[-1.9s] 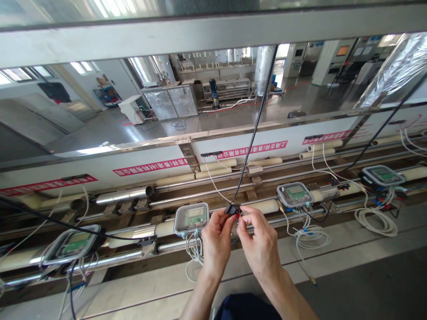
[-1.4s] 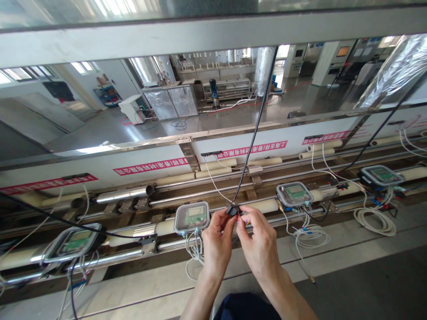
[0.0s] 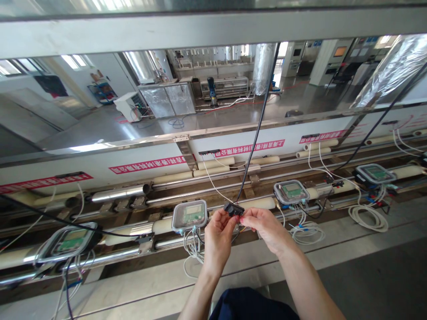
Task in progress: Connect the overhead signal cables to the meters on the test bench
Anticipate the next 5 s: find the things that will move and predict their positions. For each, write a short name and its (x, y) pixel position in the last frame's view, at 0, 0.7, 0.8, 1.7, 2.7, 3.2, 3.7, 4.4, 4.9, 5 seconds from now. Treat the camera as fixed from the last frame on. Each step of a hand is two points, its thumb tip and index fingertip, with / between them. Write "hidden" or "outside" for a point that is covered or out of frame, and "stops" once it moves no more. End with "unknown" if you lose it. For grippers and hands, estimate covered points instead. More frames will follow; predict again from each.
white cable with small black clip: (230, 199) (230, 199) (230, 199) (230, 199) (230, 199) (230, 199) (224, 206) (214, 215) (216, 214) (217, 213)
thin dark meter lead with bare wire ends: (240, 222) (239, 223) (239, 223) (240, 225) (239, 228) (243, 228) (243, 230) (229, 228) (226, 222) (226, 221)
right hand: (241, 221)/(245, 225) (241, 221)/(245, 226) (241, 221)/(245, 226) (241, 224)/(246, 228) (241, 229)/(244, 221) (251, 227)/(248, 228) (251, 232)/(249, 230) (235, 226)/(233, 227) (231, 222)/(230, 225) (231, 222)/(231, 225)

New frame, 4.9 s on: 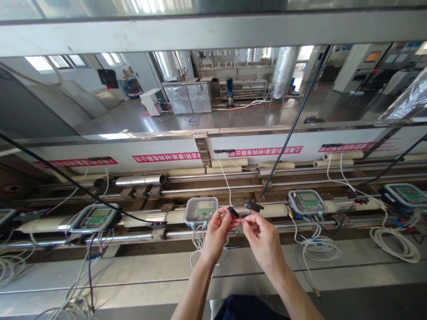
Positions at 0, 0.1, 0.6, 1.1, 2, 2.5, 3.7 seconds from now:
white cable with small black clip: (233, 212) (234, 212) (237, 213) (236, 213) (238, 216) (240, 215) (244, 218)
thin dark meter lead with bare wire ends: (240, 222) (240, 222) (240, 220) (239, 221) (241, 224) (247, 228) (247, 230)
left hand: (232, 215)/(230, 210) (235, 214)/(231, 212) (236, 218)/(232, 216) (235, 220)/(232, 216) (236, 222)/(233, 215) (244, 221)/(234, 215) (242, 223)/(240, 219)
right hand: (245, 224)/(244, 226) (245, 223)/(245, 226) (244, 222)/(244, 227) (242, 222)/(243, 227) (244, 224)/(244, 226) (250, 222)/(247, 226) (247, 226)/(250, 235)

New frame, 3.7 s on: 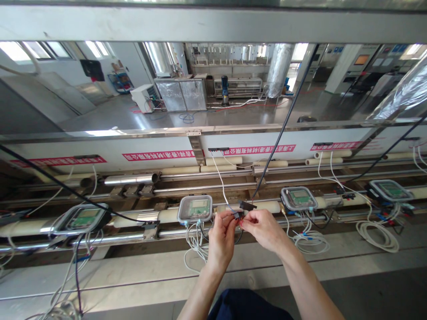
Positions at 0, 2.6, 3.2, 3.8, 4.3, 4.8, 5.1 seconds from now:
white cable with small black clip: (238, 215) (244, 199) stops
thin dark meter lead with bare wire ends: (76, 272) outside (15, 285) outside outside outside outside
left hand: (236, 220)/(234, 216) (65, 297)/(82, 291) (34, 319)/(56, 302) (70, 318)/outside (77, 296)/(78, 312) (54, 287)/(65, 292) (42, 290)/(60, 292)

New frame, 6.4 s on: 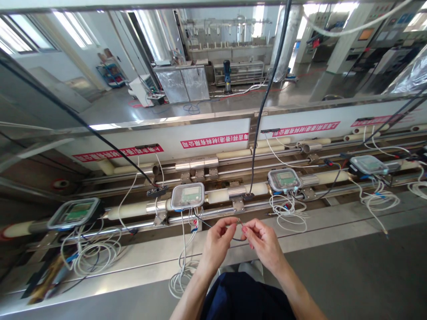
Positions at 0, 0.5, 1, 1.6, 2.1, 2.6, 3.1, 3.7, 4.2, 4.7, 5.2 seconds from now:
thin dark meter lead with bare wire ends: (235, 238) (240, 236) (243, 233) (237, 239) (238, 240) (239, 241) stops
black overhead cable with terminal block: (248, 196) (248, 196) (248, 197) (239, 220) (239, 224) (240, 225) (240, 226) (239, 226) stops
left hand: (238, 224)/(238, 223) (244, 219)/(243, 225) (247, 204)/(249, 194) (237, 222)/(235, 218) (237, 229)/(233, 226) (239, 230)/(235, 229) stops
right hand: (244, 228)/(243, 234) (248, 224)/(246, 230) (256, 223)/(255, 232) (248, 233)/(248, 242) (246, 234)/(244, 239) (246, 235)/(244, 238) (247, 235)/(245, 238) (246, 235)/(245, 241) (244, 238)/(245, 242) stops

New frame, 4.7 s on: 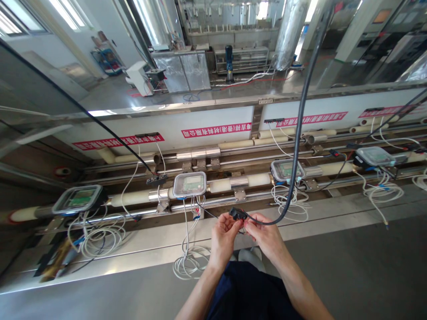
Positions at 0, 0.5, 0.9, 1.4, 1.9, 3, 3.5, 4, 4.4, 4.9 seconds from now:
thin dark meter lead with bare wire ends: (241, 231) (241, 231) (241, 230) (239, 229) (236, 228) (207, 236) (173, 225) (157, 224) (142, 217) (141, 216)
black overhead cable with terminal block: (238, 214) (238, 214) (238, 212) (235, 212) (228, 216) (121, 205) stops
white cable with small black clip: hidden hidden hidden hidden hidden (140, 211) (145, 216) (137, 213) (119, 212) (115, 210)
left hand: (243, 220)/(237, 216) (243, 220)/(236, 215) (243, 219)/(236, 215) (239, 218)/(234, 214) (235, 220)/(231, 217) (198, 221)/(201, 228) (159, 218)/(156, 211) (154, 215)/(154, 211) (136, 216)/(137, 213) (138, 214)/(135, 215)
right hand: (245, 223)/(246, 229) (244, 223)/(246, 229) (244, 222)/(244, 226) (243, 224)/(244, 221) (243, 228)/(240, 230) (210, 231)/(213, 236) (170, 229)/(176, 233) (150, 228)/(157, 234) (140, 219)/(143, 226) (141, 216)/(142, 224)

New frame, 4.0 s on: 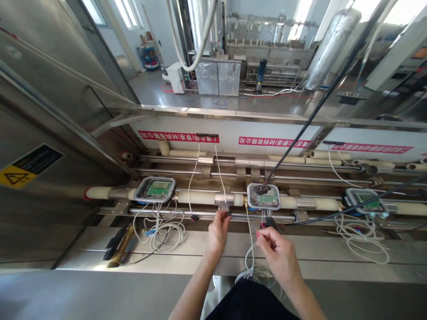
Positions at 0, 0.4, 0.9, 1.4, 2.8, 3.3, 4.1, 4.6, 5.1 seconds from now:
thin dark meter lead with bare wire ends: (259, 232) (244, 222) (241, 219) (241, 218) (241, 218) (240, 217) (244, 217) stops
white cable with small black clip: (227, 214) (232, 213) (237, 211) (236, 212) (235, 213) (234, 212) (237, 213) stops
left hand: (229, 217)/(227, 214) (231, 218)/(225, 214) (238, 217)/(230, 216) (236, 219)/(230, 218) (236, 218)/(228, 217) (235, 219)/(229, 219) (240, 218)/(230, 215) stops
right hand: (258, 235)/(257, 242) (245, 223)/(245, 231) (243, 220)/(243, 228) (243, 221)/(242, 229) (243, 218)/(242, 226) (242, 218)/(241, 225) (245, 221)/(245, 226) stops

